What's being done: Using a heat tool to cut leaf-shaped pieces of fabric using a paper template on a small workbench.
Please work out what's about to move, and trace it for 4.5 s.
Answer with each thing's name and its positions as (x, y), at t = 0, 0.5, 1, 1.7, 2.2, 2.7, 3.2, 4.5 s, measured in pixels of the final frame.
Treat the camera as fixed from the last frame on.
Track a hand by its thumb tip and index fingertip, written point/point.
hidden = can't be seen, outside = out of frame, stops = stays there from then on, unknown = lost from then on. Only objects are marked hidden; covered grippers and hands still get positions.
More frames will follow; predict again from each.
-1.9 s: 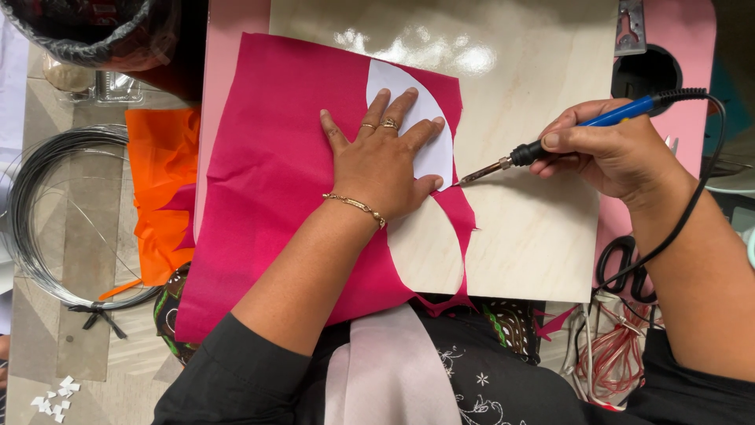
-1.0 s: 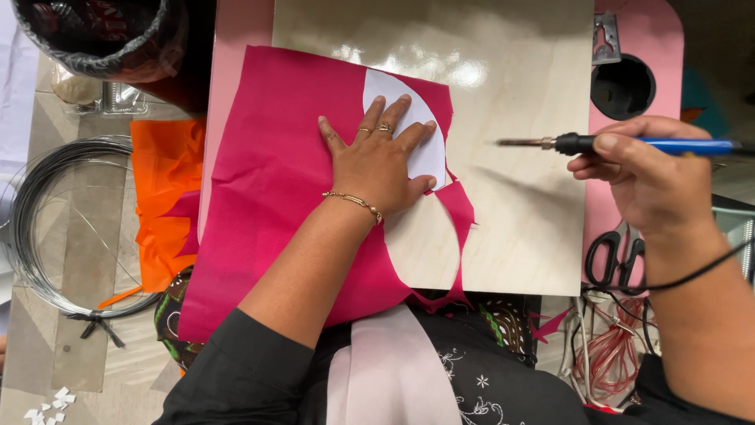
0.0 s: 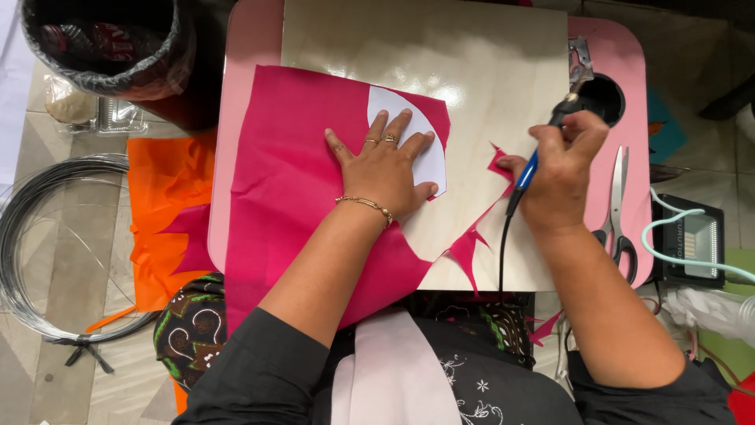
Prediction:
blue and black soldering iron: (547, 138) (581, 186) (519, 219) (407, 188) (400, 187) (397, 185) (399, 175) (425, 175)
white leaf-shaped paper template: (408, 137) (412, 139) (414, 147) stops
left hand: (431, 185)/(428, 140) (406, 147)/(412, 159) (389, 146)/(405, 135) (378, 126)/(385, 130) (395, 132)/(399, 133) (392, 132)/(400, 135) (385, 130)/(397, 135) (375, 131)/(399, 141)
right hand: (501, 151)/(539, 134) (556, 173)/(572, 178) (497, 217)/(518, 206) (394, 175)/(411, 181) (389, 175)/(404, 178) (385, 173)/(399, 175) (384, 164)/(396, 164) (404, 173)/(421, 173)

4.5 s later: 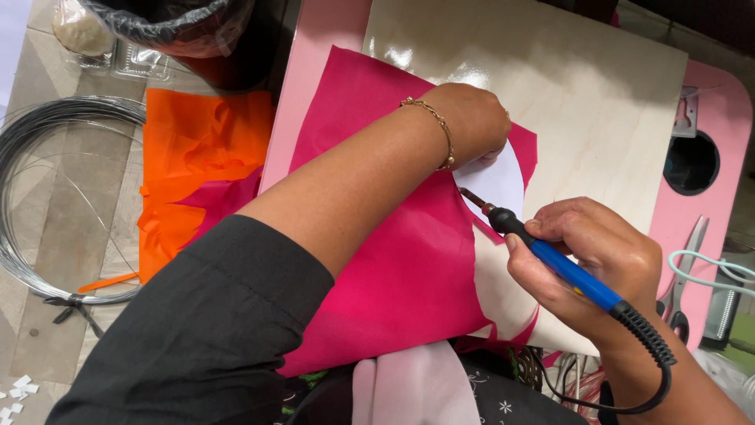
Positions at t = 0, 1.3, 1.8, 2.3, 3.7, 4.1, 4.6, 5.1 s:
blue and black soldering iron: (538, 246) (556, 254) (562, 255) (569, 254) (581, 255) (583, 261) (590, 262) (596, 262)
left hand: (448, 148)/(470, 163) (455, 170)/(463, 171) (455, 164)/(467, 169) (449, 165)/(475, 171) (462, 182)/(472, 179) (463, 181)/(471, 180) (463, 178)/(470, 180) (463, 192)/(473, 179)
right hand: (510, 235)/(532, 241) (527, 244)/(551, 251) (531, 246)/(553, 248) (539, 244)/(560, 250) (548, 249)/(573, 250) (550, 258)/(576, 252) (559, 262)/(581, 253) (564, 263)/(586, 254)

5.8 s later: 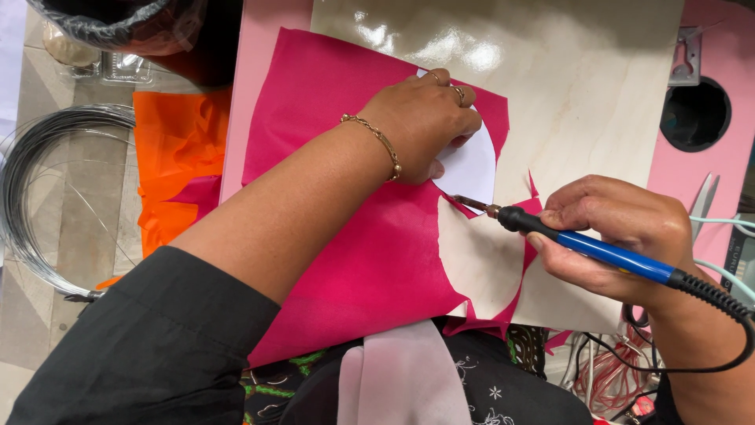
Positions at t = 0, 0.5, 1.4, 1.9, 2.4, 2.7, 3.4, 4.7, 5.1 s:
blue and black soldering iron: (559, 236) (564, 239) (576, 246) (580, 249) (582, 251) (586, 254) (592, 258) (603, 266) (630, 280)
left hand: (431, 175)/(451, 145) (431, 172)/(453, 145) (446, 187)/(464, 137) (445, 187)/(465, 135) (457, 192)/(468, 133) stops
right hand: (529, 237)/(551, 226) (536, 241)/(556, 228) (543, 248)/(567, 236) (548, 253)/(570, 240) (551, 252)/(571, 240) (556, 256)/(578, 243) (561, 262)/(583, 247) (572, 271)/(592, 256) (591, 276)/(621, 268)

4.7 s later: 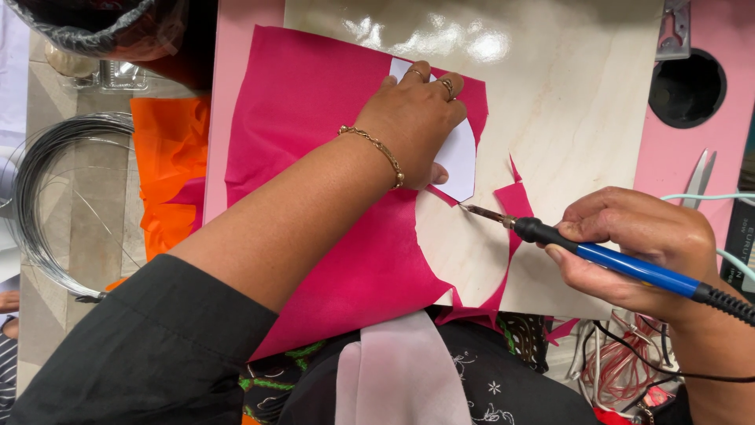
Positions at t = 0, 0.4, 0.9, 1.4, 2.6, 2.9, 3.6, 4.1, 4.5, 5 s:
blue and black soldering iron: (578, 248) (604, 261) (652, 198) (619, 189) (570, 177) (613, 226) (505, 144) (512, 126) (548, 175) (549, 188)
white leaf-shaped paper template: (451, 142) (451, 139) (436, 121) (432, 124) (445, 190) (434, 193) (420, 217) (421, 220) (421, 217) (434, 207)
magenta fabric sheet: (334, 189) (334, 189) (334, 189) (331, 205) (311, 222) (305, 198) (296, 203) (293, 181) (290, 192) (301, 185)
left hand: (437, 181)/(448, 124) (437, 183)/(447, 126) (436, 145)/(443, 155) (503, 191)/(450, 127) (341, 205)/(324, 140) (353, 169)/(340, 109) (356, 219)/(366, 171) (351, 218)/(365, 172) (401, 229)/(396, 178) (417, 229)/(396, 193)
right hand: (548, 254)/(567, 238) (565, 258)/(594, 249) (627, 184)/(667, 180) (595, 167)/(625, 168) (541, 175)/(543, 177) (558, 230)/(566, 227) (442, 200)/(472, 153) (455, 150)/(472, 136) (463, 197)/(507, 180) (472, 210)/(513, 196)

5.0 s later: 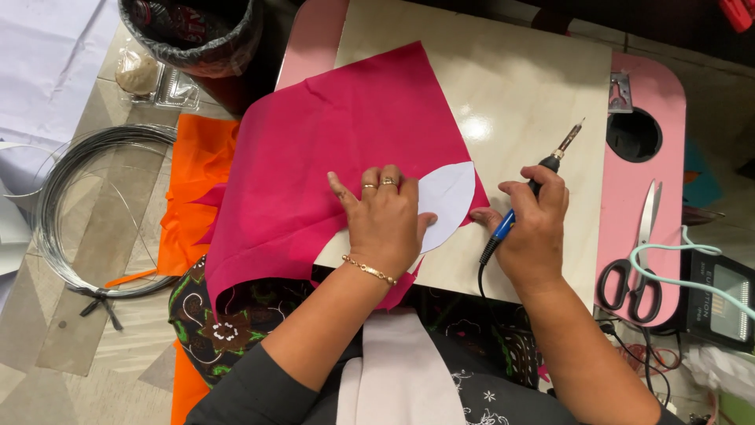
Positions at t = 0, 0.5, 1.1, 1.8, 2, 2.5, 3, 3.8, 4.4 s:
white leaf-shaped paper template: (440, 204) (438, 208) (409, 181) (441, 186) stops
magenta fabric sheet: (337, 168) (344, 164) (354, 163) (348, 167) (348, 170) (350, 169) (351, 169) (353, 168) (355, 161)
left hand: (425, 224)/(410, 189) (399, 196)/(396, 186) (380, 165)/(378, 157) (410, 179)/(420, 171) (409, 184)/(419, 178) (405, 182)/(417, 178) (406, 184)/(418, 180) (408, 186)/(424, 180) (422, 198)/(424, 185)

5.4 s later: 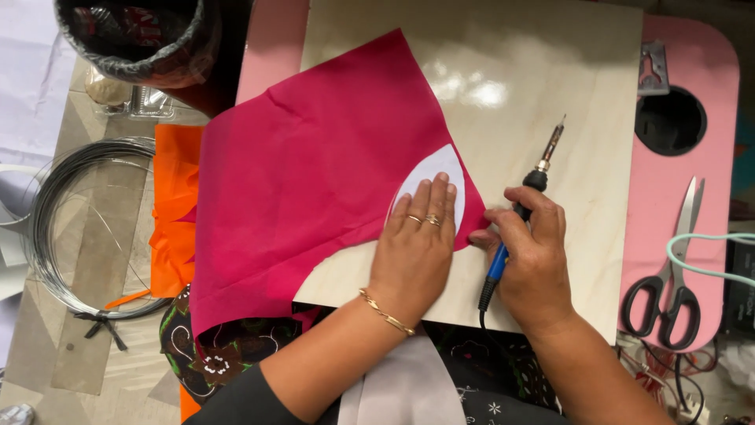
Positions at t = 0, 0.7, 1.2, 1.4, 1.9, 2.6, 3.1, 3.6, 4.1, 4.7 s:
blue and black soldering iron: (526, 201) (517, 204) (515, 206) (515, 205) (540, 181) (592, 99) (567, 121) (480, 149) (474, 151) (471, 150)
left hand: (449, 228)/(453, 188) (480, 260)/(447, 190) (481, 260)/(446, 191) (483, 262)/(445, 190) (488, 266)/(446, 190) (488, 272)/(446, 191) (465, 256)/(447, 190) (452, 249)/(441, 191) stops
right hand: (470, 229)/(491, 216) (474, 227)/(480, 213) (473, 228)/(479, 215) (472, 230)/(478, 215) (512, 189)/(511, 181) (538, 104)/(577, 82) (518, 125)/(549, 118) (447, 158)/(466, 155) (444, 163)/(458, 151) (443, 161)/(457, 151)

